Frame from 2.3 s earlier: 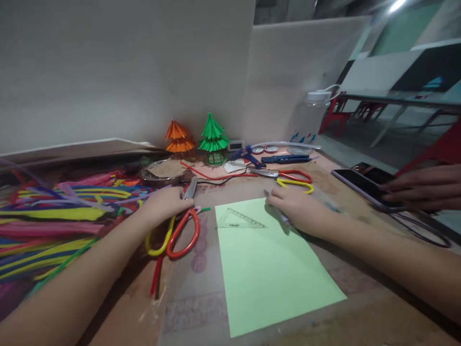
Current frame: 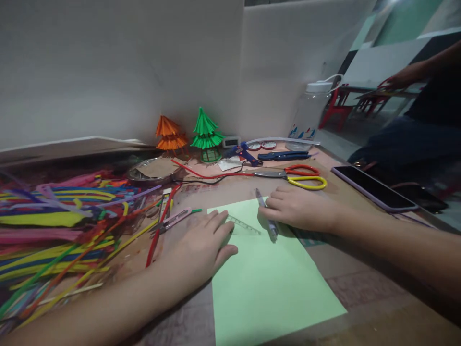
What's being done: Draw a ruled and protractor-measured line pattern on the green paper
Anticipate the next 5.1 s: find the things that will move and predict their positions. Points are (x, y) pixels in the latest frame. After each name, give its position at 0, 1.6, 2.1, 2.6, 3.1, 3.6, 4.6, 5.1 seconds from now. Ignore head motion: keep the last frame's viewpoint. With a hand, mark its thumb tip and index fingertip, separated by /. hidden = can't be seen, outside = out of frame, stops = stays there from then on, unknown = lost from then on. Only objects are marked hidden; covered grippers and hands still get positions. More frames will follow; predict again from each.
purple pen: (267, 215) hidden (302, 243) (302, 241) (303, 242) (302, 242) (287, 232) (290, 231)
clear plastic triangle ruler: (238, 229) hidden (254, 247) (254, 247) (256, 248) (254, 247) (250, 244) (250, 241)

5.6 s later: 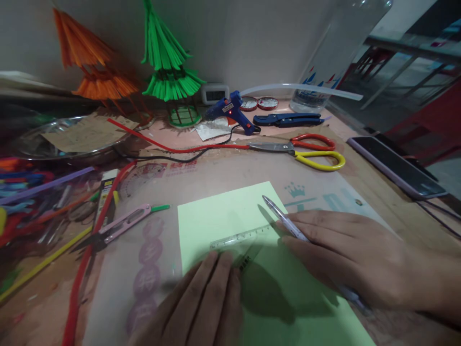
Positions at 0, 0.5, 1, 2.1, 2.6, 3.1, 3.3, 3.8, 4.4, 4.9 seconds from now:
purple pen: (306, 241) (305, 242) hidden (305, 241) (306, 240) (308, 239) (317, 254) (341, 125) (338, 178) (344, 186)
right hand: (311, 253)/(287, 238) (317, 263)/(286, 250) unknown

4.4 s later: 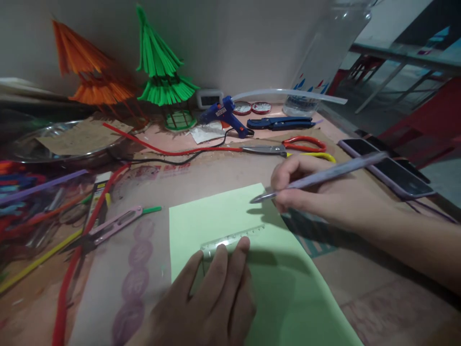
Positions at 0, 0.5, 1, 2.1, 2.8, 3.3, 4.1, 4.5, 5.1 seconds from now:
purple pen: (321, 177) (328, 185) (319, 190) (320, 191) (266, 222) (254, 208) (249, 211) (263, 180) (285, 195)
clear plastic triangle ruler: (230, 248) (231, 248) (230, 248) (230, 248) (213, 266) (214, 263) (212, 268) (232, 250) (228, 250)
left hand: (238, 308)/(246, 270) (239, 305)/(247, 267) (232, 306)/(246, 271) (231, 305)/(246, 268) (249, 308)/(248, 265) (237, 295)/(246, 270) (242, 300)/(246, 265) (243, 303)/(247, 268) (239, 311)/(249, 266)
right hand: (265, 195)/(277, 190) (262, 208)/(281, 213) (258, 212)/(279, 217) (258, 213)/(279, 218) (190, 249)/(204, 250) (192, 232)/(213, 237) (190, 234)/(211, 238) (200, 207)/(220, 219) (225, 216)/(250, 228)

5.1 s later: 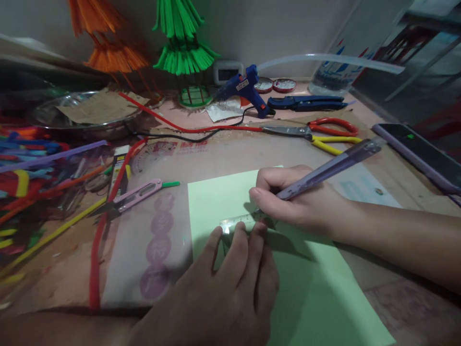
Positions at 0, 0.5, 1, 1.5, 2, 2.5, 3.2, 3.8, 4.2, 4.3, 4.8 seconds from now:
purple pen: (323, 173) (325, 173) (322, 173) (318, 159) (313, 157) (300, 151) (319, 153) stops
clear plastic triangle ruler: (246, 229) (247, 228) (247, 228) (255, 236) (255, 230) (235, 209) (238, 210) (241, 215) (241, 212) (242, 213) (243, 215)
left hand: (258, 284)/(269, 245) (258, 288)/(268, 247) (258, 287)/(267, 246) (261, 291)/(275, 265) (234, 250)/(251, 240) (244, 248)/(229, 188) (245, 227)/(246, 226) (237, 219)/(236, 197) (239, 215)/(238, 196) (239, 215)/(241, 196) (240, 219)/(246, 205)
right hand: (249, 194)/(276, 207) (248, 195)/(276, 206) (248, 196)/(277, 207) (248, 177)/(268, 194) (254, 165)/(263, 184) (241, 165)/(252, 179) (252, 166)/(261, 184) stops

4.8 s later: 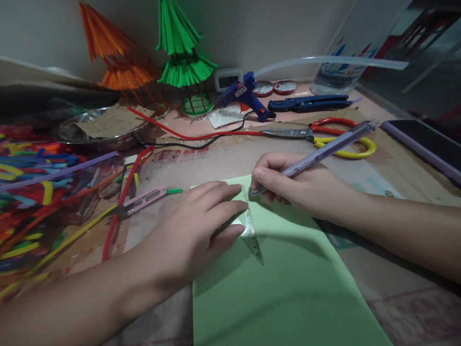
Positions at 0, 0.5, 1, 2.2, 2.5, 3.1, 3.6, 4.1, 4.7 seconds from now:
purple pen: (317, 157) (315, 157) (315, 159) (316, 159) (317, 159) (318, 158) (317, 159) (337, 151) (322, 173)
right hand: (247, 173)/(257, 191) (246, 175)/(258, 191) (250, 175)/(256, 191) (248, 176)/(255, 192) (250, 173)/(257, 191) (249, 175)/(258, 191) (246, 179)/(257, 192) (252, 164)/(262, 174) (253, 166)/(248, 165)

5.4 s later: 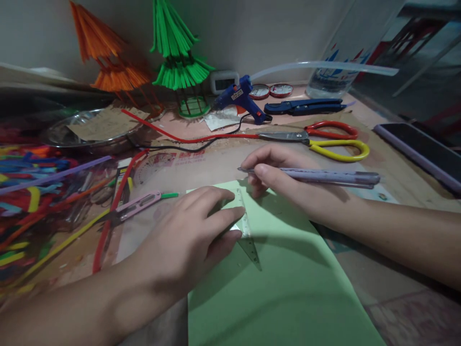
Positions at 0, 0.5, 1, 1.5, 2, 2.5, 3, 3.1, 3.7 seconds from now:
purple pen: (311, 176) (310, 176) (300, 165) (298, 168) (300, 168) (299, 170) stops
right hand: (250, 167)/(245, 168) (247, 171)/(243, 173) (248, 176)/(257, 185) (246, 179)/(254, 186) stops

